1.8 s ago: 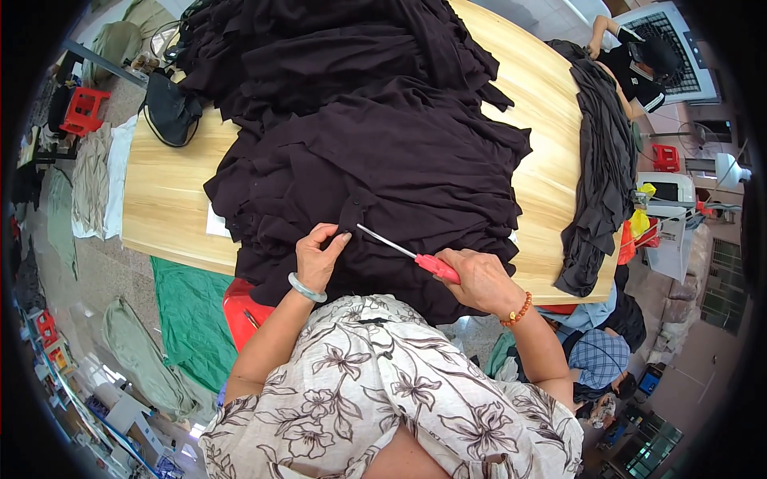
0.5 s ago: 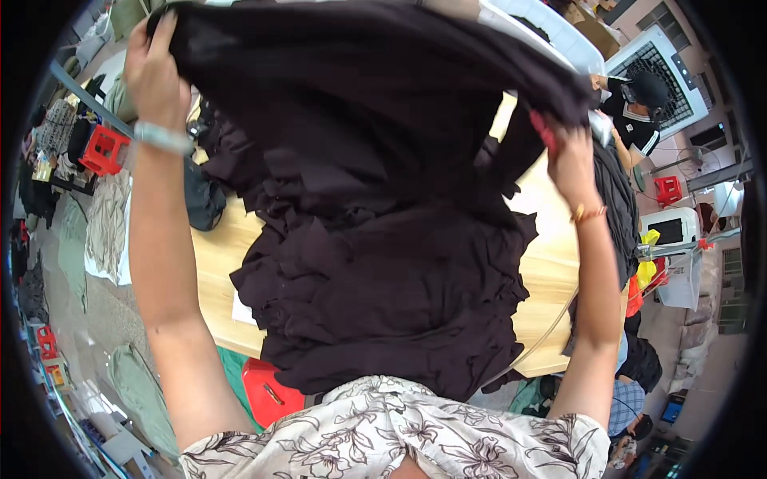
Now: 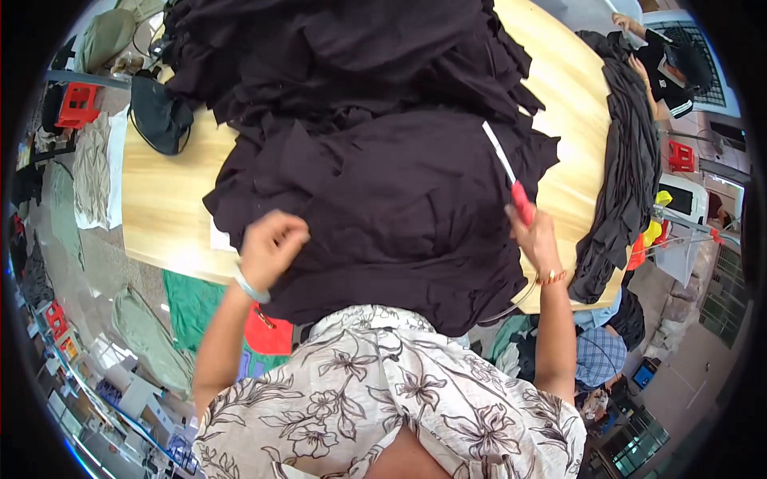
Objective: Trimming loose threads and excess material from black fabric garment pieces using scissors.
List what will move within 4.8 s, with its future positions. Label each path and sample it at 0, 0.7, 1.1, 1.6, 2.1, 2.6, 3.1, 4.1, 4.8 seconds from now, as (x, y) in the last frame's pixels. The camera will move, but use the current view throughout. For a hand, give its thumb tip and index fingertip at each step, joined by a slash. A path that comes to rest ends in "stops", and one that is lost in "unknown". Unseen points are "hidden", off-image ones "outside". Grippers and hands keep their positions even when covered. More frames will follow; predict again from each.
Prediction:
red air blow gun with metal nozzle: (520, 200) (553, 228) (527, 184) (458, 266) (556, 141) (461, 254) (473, 262) (421, 285) (399, 234)
black garment: (383, 216) (401, 259) (395, 224) (394, 216) (420, 214) (396, 197) (403, 215) (403, 208) (405, 204)
left hand: (303, 236)/(301, 230) (273, 238)/(273, 235) (290, 162)/(285, 153) (331, 258)/(324, 243) (347, 230)/(375, 206) (294, 72)/(290, 62) (327, 205)/(330, 200) (338, 203)/(336, 204) (326, 173)/(330, 181)
right hand: (507, 209)/(514, 220) (546, 243)/(549, 231) (506, 207)/(521, 198) (459, 287)/(462, 279) (545, 163)/(558, 160) (435, 282)/(460, 254) (469, 286)/(479, 270) (429, 297)/(431, 280) (407, 254)/(415, 237)

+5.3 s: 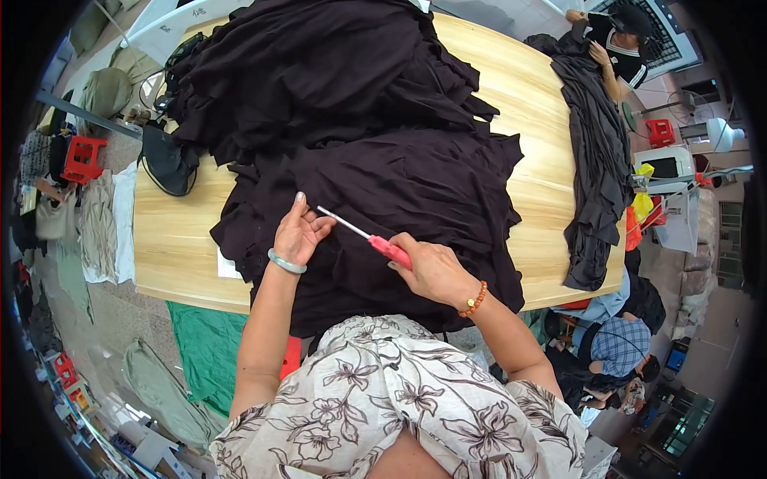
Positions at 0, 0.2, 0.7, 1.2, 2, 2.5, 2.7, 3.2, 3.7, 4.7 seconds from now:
red air blow gun with metal nozzle: (386, 248) (417, 244) (432, 255) (408, 297) (385, 245) (413, 270) (425, 293) (425, 292) (417, 299) (378, 298)
black garment: (383, 216) (381, 220) (376, 226) (382, 223) (380, 220) (379, 221) (381, 220) (381, 219) (371, 226) (409, 212)
left hand: (305, 195)/(314, 200) (334, 254)/(327, 235) (326, 275)/(316, 266) (325, 272)/(316, 269) (341, 276)/(339, 271) (333, 276)/(329, 272) (329, 267)/(317, 263) (314, 284)/(309, 256) (310, 287)/(300, 245) (293, 183)/(304, 169)
right hand: (396, 264)/(398, 246) (423, 256)/(425, 222) (435, 266)/(428, 245) (422, 308)/(415, 292) (383, 262)/(386, 252) (414, 282)/(414, 270) (430, 304)/(434, 291) (432, 301)/(431, 288) (425, 304)/(422, 293) (397, 313)/(393, 305)

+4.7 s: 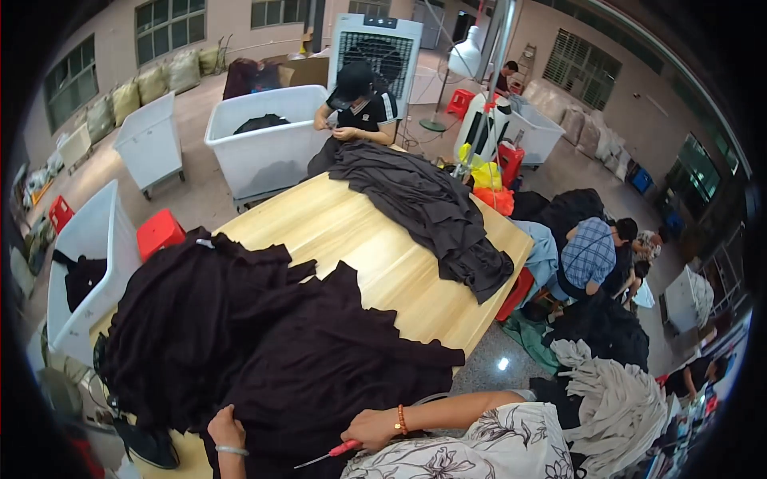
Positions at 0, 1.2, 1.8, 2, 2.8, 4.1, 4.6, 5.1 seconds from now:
red air blow gun with metal nozzle: (343, 448) (301, 307) (280, 255) (268, 237) (352, 377) (372, 359) (349, 316) (357, 343)
black garment: (324, 377) (163, 351) (181, 312) (192, 301) (181, 362) stops
left hand: (232, 417)/(230, 404) (148, 391)/(133, 375) (213, 361)/(174, 341) (165, 376)/(161, 364) (288, 478)/(269, 468) (323, 465)/(318, 452) (190, 421)/(186, 413) (275, 412)/(280, 411)
right hand: (364, 447)/(358, 444) (310, 320)/(319, 308) (290, 275)/(295, 267) (275, 256)/(282, 247) (366, 399)/(354, 381) (379, 387)/(371, 360) (354, 343)/(345, 325) (369, 352)/(367, 343)

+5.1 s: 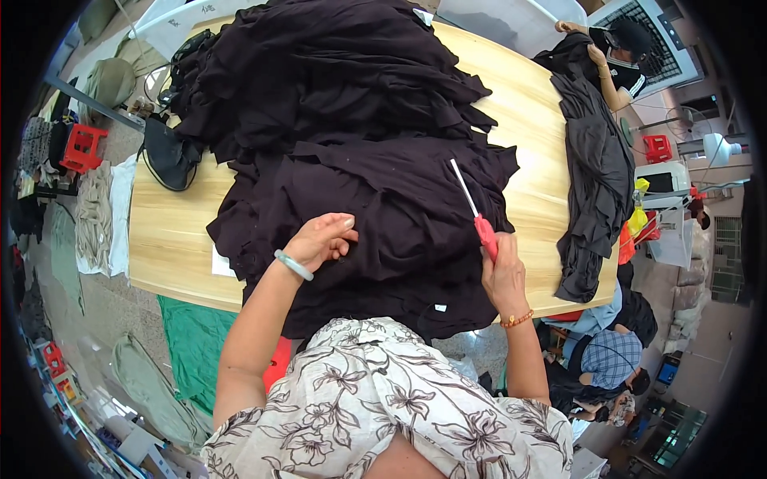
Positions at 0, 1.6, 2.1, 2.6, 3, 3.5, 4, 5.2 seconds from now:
red air blow gun with metal nozzle: (485, 232) (425, 304) (417, 304) (427, 300) (417, 306) (427, 279) (406, 253) (376, 215)
left hand: (349, 219)/(352, 221) (336, 270)/(332, 269) (335, 272)/(331, 269) (341, 273)/(341, 272) (335, 277)/(334, 274) (337, 187)/(335, 193) (333, 197)/(329, 201) (315, 176)/(315, 179)
right hand: (485, 249)/(493, 241) (432, 318)/(431, 299) (430, 315)/(426, 297) (439, 309)/(431, 291) (429, 318)/(428, 301) (428, 290)/(429, 273) (413, 267)/(415, 252) (387, 229)/(398, 220)

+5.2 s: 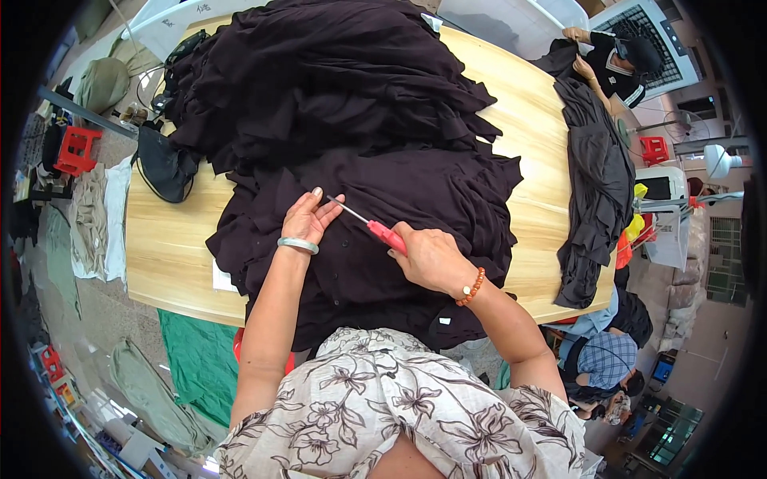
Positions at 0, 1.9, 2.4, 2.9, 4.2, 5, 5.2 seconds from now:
red air blow gun with metal nozzle: (383, 234) (513, 129) (485, 181) (451, 272) (450, 222) (395, 277) (386, 276)
black garment: (378, 228) (322, 54) (328, 95) stops
left hand: (319, 189)/(318, 193) (119, 40)/(119, 6) (231, 132)/(230, 125) (338, 274)/(351, 255) (304, 230)/(304, 231) (312, 216)/(313, 222) (309, 216)/(312, 222)
right hand: (395, 248)/(406, 238) (522, 142)/(518, 114) (483, 193)/(491, 195) (445, 288)/(454, 277) (444, 244)/(454, 223) (401, 292)/(409, 279) (393, 290)/(401, 277)

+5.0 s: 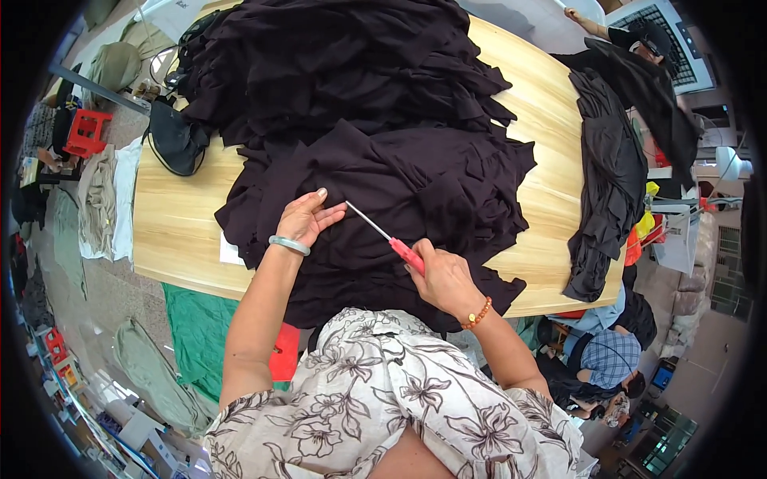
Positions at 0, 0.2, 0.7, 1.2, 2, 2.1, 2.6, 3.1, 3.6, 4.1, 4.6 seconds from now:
red air blow gun with metal nozzle: (405, 253) (396, 251) (450, 211) (462, 206) (394, 291) (396, 293) (411, 286) (412, 286) (405, 283) (404, 283) (420, 220)
left hand: (323, 189)/(324, 195) (320, 189)/(323, 196) (321, 259)/(312, 243) (300, 267)/(295, 259) (311, 273)/(306, 267) (310, 273)/(305, 267) (339, 246)/(326, 237) (327, 247)/(319, 245) (310, 233)/(313, 228) (316, 231)/(320, 228) (357, 260)/(355, 252)
right hand: (410, 268)/(419, 256) (403, 266)/(411, 253) (447, 219)/(448, 202) (463, 216)/(458, 202) (409, 303)/(408, 288) (410, 303)/(409, 288) (424, 297)/(417, 280) (421, 300)/(421, 283) (417, 297)/(416, 281) (419, 294)/(416, 277) (411, 235)/(409, 219)

